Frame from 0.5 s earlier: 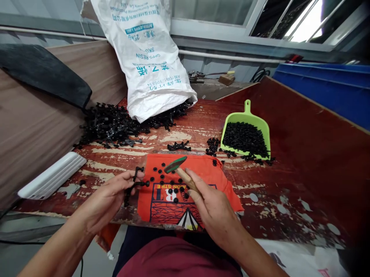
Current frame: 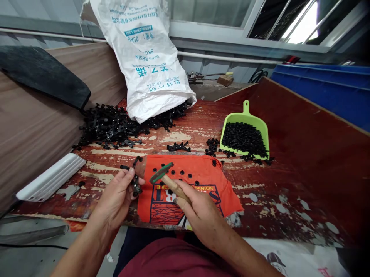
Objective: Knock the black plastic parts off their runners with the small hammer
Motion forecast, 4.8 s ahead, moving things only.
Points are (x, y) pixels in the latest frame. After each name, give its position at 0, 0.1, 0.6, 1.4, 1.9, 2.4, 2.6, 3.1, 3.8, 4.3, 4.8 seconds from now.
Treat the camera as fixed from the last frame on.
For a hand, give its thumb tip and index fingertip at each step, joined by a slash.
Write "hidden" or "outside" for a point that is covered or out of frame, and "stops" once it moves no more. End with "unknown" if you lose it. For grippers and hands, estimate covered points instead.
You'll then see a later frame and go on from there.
small wooden-handled hammer: (177, 190) (176, 188) (175, 172) (197, 178) (186, 179) (182, 179) (182, 182) (172, 188) (189, 190) stops
black plastic runner with round parts: (134, 176) (140, 170) (146, 162) (141, 175) (136, 186) (155, 201) (150, 204) (123, 191) (137, 182) stops
left hand: (138, 169)/(134, 176) (145, 177)/(138, 172) (139, 176)/(134, 167) (145, 163)/(152, 163) (143, 184)/(145, 185) (134, 204)/(130, 208) (150, 209)/(151, 206) (144, 188)/(140, 189) (145, 177)/(139, 180) stops
right hand: (180, 197)/(171, 184) (174, 196)/(167, 190) (170, 182)/(167, 180) (192, 185)/(189, 183) (181, 187)/(178, 185) (173, 186)/(172, 183) (172, 187)/(169, 181) (164, 199)/(164, 196) (187, 201)/(185, 200) stops

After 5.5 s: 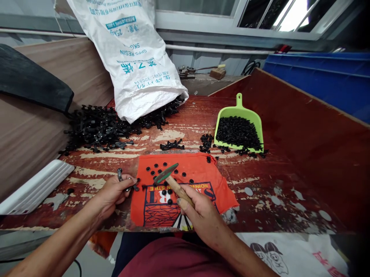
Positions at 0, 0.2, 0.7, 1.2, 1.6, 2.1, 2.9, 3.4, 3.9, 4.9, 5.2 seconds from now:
small wooden-handled hammer: (180, 192) (181, 191) (182, 192) (189, 192) (192, 193) (193, 193) (188, 187) (171, 185) (169, 185) (187, 177) (189, 182)
black plastic runner with round parts: (126, 185) (128, 186) (129, 195) (142, 187) (145, 186) (143, 185) (145, 186) (144, 184) (140, 187) (129, 166) (133, 163)
left hand: (140, 179)/(133, 185) (137, 181)/(133, 186) (142, 190)/(135, 197) (154, 182)/(144, 188) (155, 182)/(144, 189) (152, 181)/(143, 188) (157, 181)/(145, 189) (154, 184)/(146, 187) (150, 185)/(142, 187) (141, 168)/(134, 173) (143, 166)/(141, 161)
right hand: (181, 200)/(175, 199) (182, 199)/(176, 195) (178, 200)/(177, 201) (187, 200)/(185, 199) (190, 201)/(189, 201) (192, 200)/(189, 201) (191, 195)/(185, 195) (179, 195)/(170, 177) (178, 194)/(169, 175) (194, 187)/(184, 167) (195, 190)/(186, 173)

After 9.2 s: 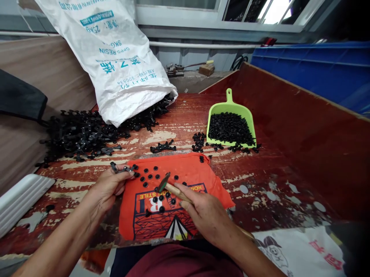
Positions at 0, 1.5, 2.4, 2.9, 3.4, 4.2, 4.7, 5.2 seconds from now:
small wooden-handled hammer: (177, 192) (152, 165) (162, 164) (173, 182) (188, 212) (212, 196) (243, 196) (243, 196)
black plastic runner with round parts: (123, 169) (122, 171) (119, 171) (116, 189) (118, 211) (113, 227) (108, 232) (102, 236)
left hand: (135, 173)/(129, 170) (133, 168)/(127, 172) (135, 168)/(127, 170) (121, 181)/(118, 188) (134, 213)/(126, 206) (132, 225)/(122, 218) (121, 231)/(117, 226) (118, 236)/(114, 226)
right hand: (185, 199)/(174, 182) (157, 179)/(147, 158) (168, 175)/(158, 154) (181, 192)/(168, 172) (199, 225)/(183, 202) (226, 209)/(212, 190) (190, 200)/(183, 197) (152, 219)/(157, 223)

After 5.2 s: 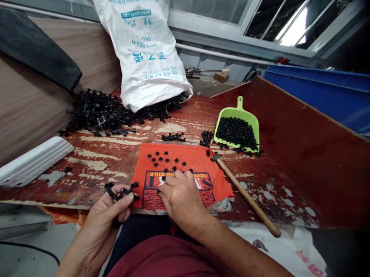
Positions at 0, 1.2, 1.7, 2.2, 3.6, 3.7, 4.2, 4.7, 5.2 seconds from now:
small wooden-handled hammer: (240, 189) (240, 189) (240, 189) (240, 189) (240, 189) (240, 189) (224, 168) (241, 179) (176, 191)
black plastic runner with round parts: (121, 193) (153, 190) (161, 198) (145, 178) (153, 179) (152, 178) (152, 179) (155, 180) (154, 184)
left hand: (135, 194)/(129, 190) (160, 195)/(155, 190) (169, 207)/(162, 209) (154, 179)/(144, 187) (156, 178)/(151, 187) stops
right hand: (161, 192)/(165, 196) (168, 195)/(165, 196) (168, 206)/(164, 211) (176, 179)/(173, 177) (162, 185)/(162, 181) (164, 184)/(163, 182) (218, 176)/(224, 171) (244, 188)/(236, 173) (198, 204)/(186, 182)

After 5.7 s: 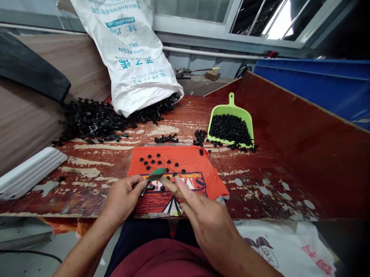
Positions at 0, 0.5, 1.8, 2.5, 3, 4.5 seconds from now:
small wooden-handled hammer: (175, 189) (179, 192) (222, 187) (219, 185) (222, 187) hidden
black plastic runner with round parts: (146, 188) (147, 195) hidden hidden hidden hidden
black branched plastic runner: (164, 139) (164, 139) (164, 139) (164, 139) (131, 160) (123, 182)
left hand: (147, 182)/(144, 192) (149, 188)/(141, 202) unknown
right hand: (183, 205)/(171, 181) (191, 201)/(176, 178) (222, 187)/(219, 178) (223, 185)/(216, 179) (221, 189)/(219, 182) unknown

